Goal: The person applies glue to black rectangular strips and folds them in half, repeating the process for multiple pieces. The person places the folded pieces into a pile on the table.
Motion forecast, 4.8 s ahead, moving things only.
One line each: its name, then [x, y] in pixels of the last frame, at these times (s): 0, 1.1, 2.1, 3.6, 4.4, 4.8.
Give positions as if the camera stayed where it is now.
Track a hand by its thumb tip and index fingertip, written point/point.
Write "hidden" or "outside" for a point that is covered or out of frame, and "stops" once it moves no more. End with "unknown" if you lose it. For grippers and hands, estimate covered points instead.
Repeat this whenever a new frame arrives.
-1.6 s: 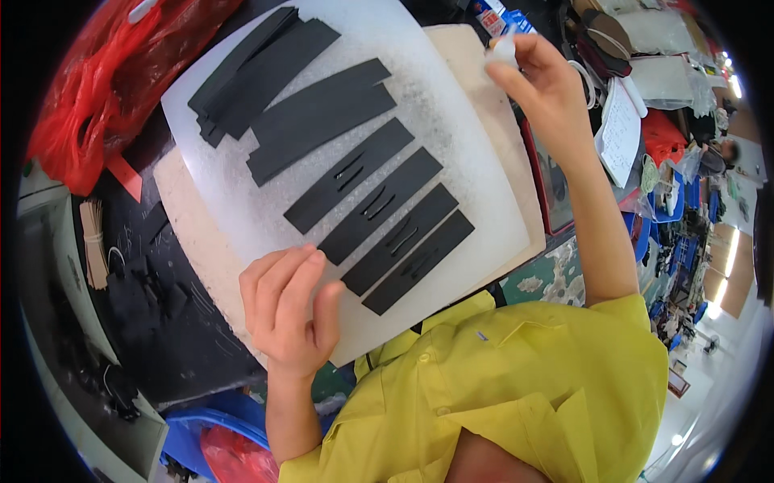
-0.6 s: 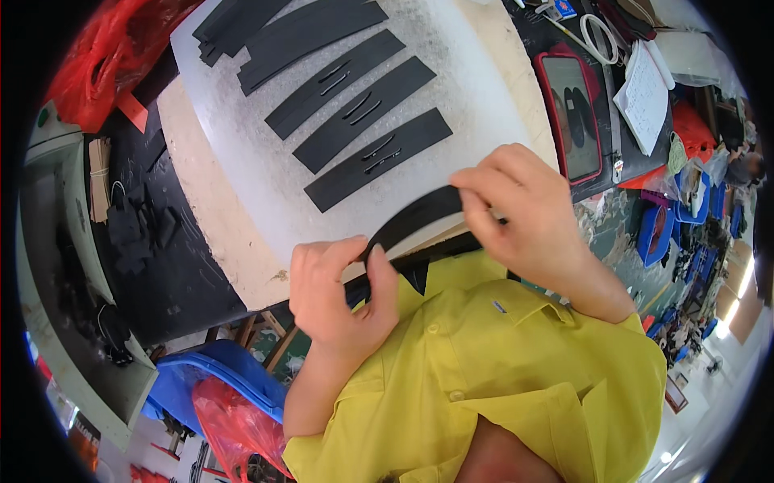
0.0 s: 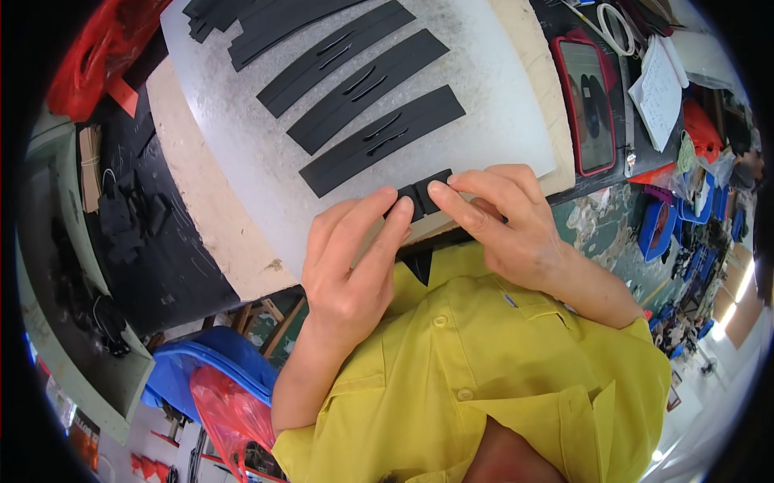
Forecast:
black rectangular strip: [382, 139] [380, 140] [405, 154] [389, 154] stops
black rectangular strip: [366, 88] [366, 88] [366, 88] [371, 98] [382, 112] [384, 113]
left hand: [392, 231]/[403, 201] [339, 191]/[308, 167] [371, 197]/[386, 159] [321, 152]/[305, 142] [356, 154]/[363, 116] [356, 165]/[360, 120]
right hand: [475, 219]/[436, 188] [459, 132]/[433, 100] [471, 177]/[419, 146] [445, 84]/[440, 59] [447, 147]/[399, 103] [450, 146]/[393, 109]

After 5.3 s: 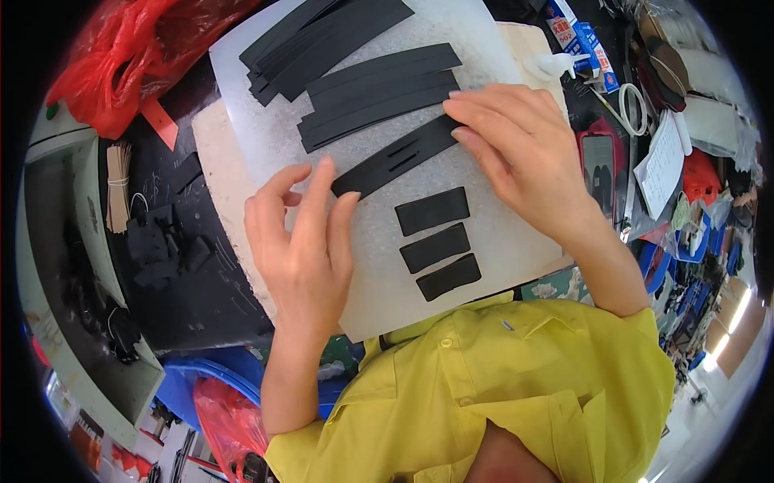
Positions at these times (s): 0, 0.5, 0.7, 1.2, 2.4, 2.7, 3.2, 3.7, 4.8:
black rectangular strip: [400, 156] [398, 167] [405, 165] [404, 168] [365, 187] [341, 199] [298, 223] [255, 249] hidden
left hand: [343, 201]/[343, 172] [366, 174]/[361, 171] [377, 199]/[387, 168] [372, 209]/[390, 168] [251, 222]/[239, 202] [168, 267]/[151, 268] [176, 265]/[162, 257] [178, 302]/[165, 291] [163, 281]/[150, 273]
right hand: [467, 143]/[454, 123] [451, 159]/[443, 147] [462, 182]/[430, 155] [465, 193]/[414, 160] [440, 154]/[388, 137] [182, 217]/[167, 212] [195, 237]/[190, 231] [203, 252]/[185, 247] [154, 227]/[155, 210]

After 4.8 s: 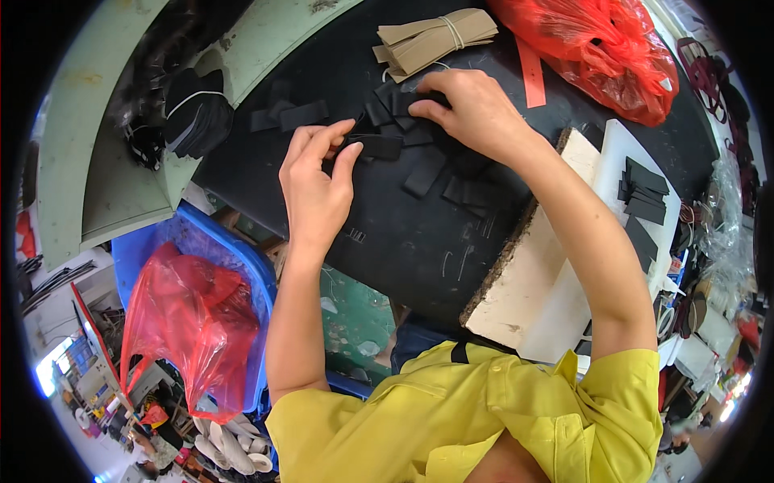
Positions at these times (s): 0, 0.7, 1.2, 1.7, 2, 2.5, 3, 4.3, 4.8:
black rectangular strip: [594, 327] [594, 327] [594, 327] [594, 327] [594, 327] [594, 327] [594, 327] [581, 352] hidden
black rectangular strip: [607, 307] [607, 307] [607, 307] [607, 307] [607, 307] [607, 307] hidden [599, 330] hidden
black rectangular strip: hidden hidden hidden hidden hidden hidden hidden [627, 336] [548, 229]
pile of folded black pieces: [399, 135] [349, 131] [381, 123] [492, 178] [496, 181] [391, 134] [427, 115] [441, 124] [441, 124]
left hand: [349, 148]/[346, 125] [327, 135]/[313, 125] [334, 112]/[315, 91] [432, 200]/[438, 178] [459, 217]/[475, 210] [310, 108]/[291, 84] [437, 157]/[415, 86] [585, 310]/[603, 295] [536, 223]/[544, 203]
right hand: [418, 105]/[427, 94] [395, 121]/[380, 107] [391, 80]/[384, 60] [516, 161]/[508, 133] [519, 188]/[506, 166] [504, 185]/[490, 139] [492, 138]/[490, 88] [575, 357]/[588, 351] [580, 290]/[609, 264]

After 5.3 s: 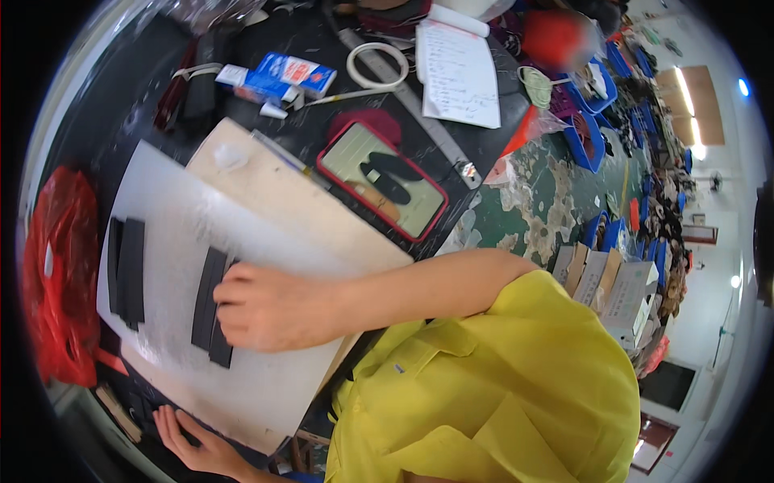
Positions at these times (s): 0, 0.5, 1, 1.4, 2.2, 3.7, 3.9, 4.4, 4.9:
small white glue bottle: [230, 157] [230, 157] [230, 157] [230, 157] [230, 157] [320, 329] [301, 349] [300, 341] [278, 337]
black rectangular strip: hidden hidden [244, 314] [308, 339] [302, 360] [302, 360] [294, 346] [297, 342] [289, 354]
black rectangular strip: hidden hidden hidden [201, 315] [218, 331] stops
left hand: [176, 415]/[164, 407] [207, 350]/[193, 336] [230, 358]/[220, 347] [302, 371]/[297, 362] [187, 338]/[176, 327] [359, 412]/[314, 394] [356, 399]/[307, 384] [354, 396]/[305, 382] [346, 413]/[292, 387]
right hand: [251, 338]/[239, 327] [283, 358]/[283, 345] [304, 270]/[291, 263] [232, 271]/[211, 277] [293, 314]/[264, 314] [350, 312]/[319, 309] [345, 334]/[302, 338] [343, 342]/[306, 336] [324, 333]/[280, 329]

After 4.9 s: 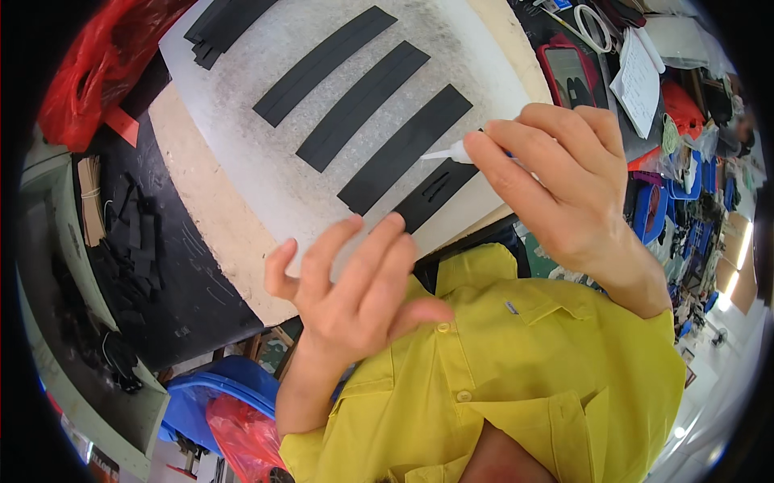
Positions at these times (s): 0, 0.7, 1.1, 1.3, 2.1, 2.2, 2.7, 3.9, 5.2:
small white glue bottle: [461, 152] [442, 103] [411, 80] [392, 87] [360, 39] [408, 16] outside stops
black rectangular strip: [437, 187] [437, 187] [437, 187] [437, 187] [437, 187] [437, 187] [438, 187] [437, 206] [438, 207]
left hand: [456, 303]/[394, 239] [436, 275]/[365, 209] [405, 223]/[330, 168] [404, 219]/[330, 167] [364, 167]/[290, 124] [360, 165]/[291, 126] [374, 246]/[367, 231] [417, 238]/[424, 210] [364, 202]/[350, 193]
right hand: [507, 185]/[479, 142] [491, 135]/[458, 88] [458, 116]/[423, 74] [453, 108]/[414, 67] [417, 53]/[376, 20] [448, 21]/outside [519, 14]/outside [481, 218]/[449, 197] [463, 128]/[450, 112]

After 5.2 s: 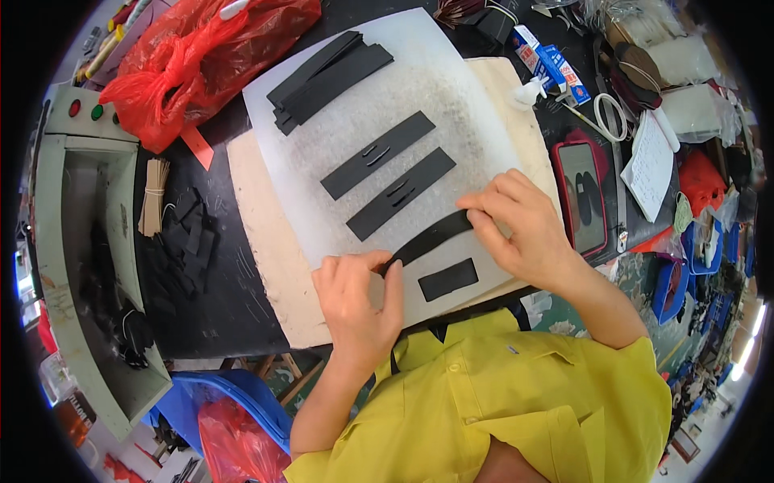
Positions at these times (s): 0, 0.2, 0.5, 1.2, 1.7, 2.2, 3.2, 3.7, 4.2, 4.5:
left hand: [393, 266]/[383, 257] [409, 252]/[402, 246] [419, 262]/[424, 239] [413, 266]/[425, 239] [412, 277]/[419, 238] [408, 275]/[418, 240] [365, 233]/[359, 208] [365, 228]/[361, 215] [393, 232]/[393, 203] [395, 226]/[398, 199]
right hand: [477, 219]/[468, 206] [465, 227]/[449, 209] [475, 245]/[452, 222] [471, 263]/[447, 227] [461, 263]/[441, 232] [454, 258]/[441, 229] [453, 176]/[442, 157] [453, 179]/[445, 166] [455, 211]/[419, 184] [456, 215]/[419, 186]

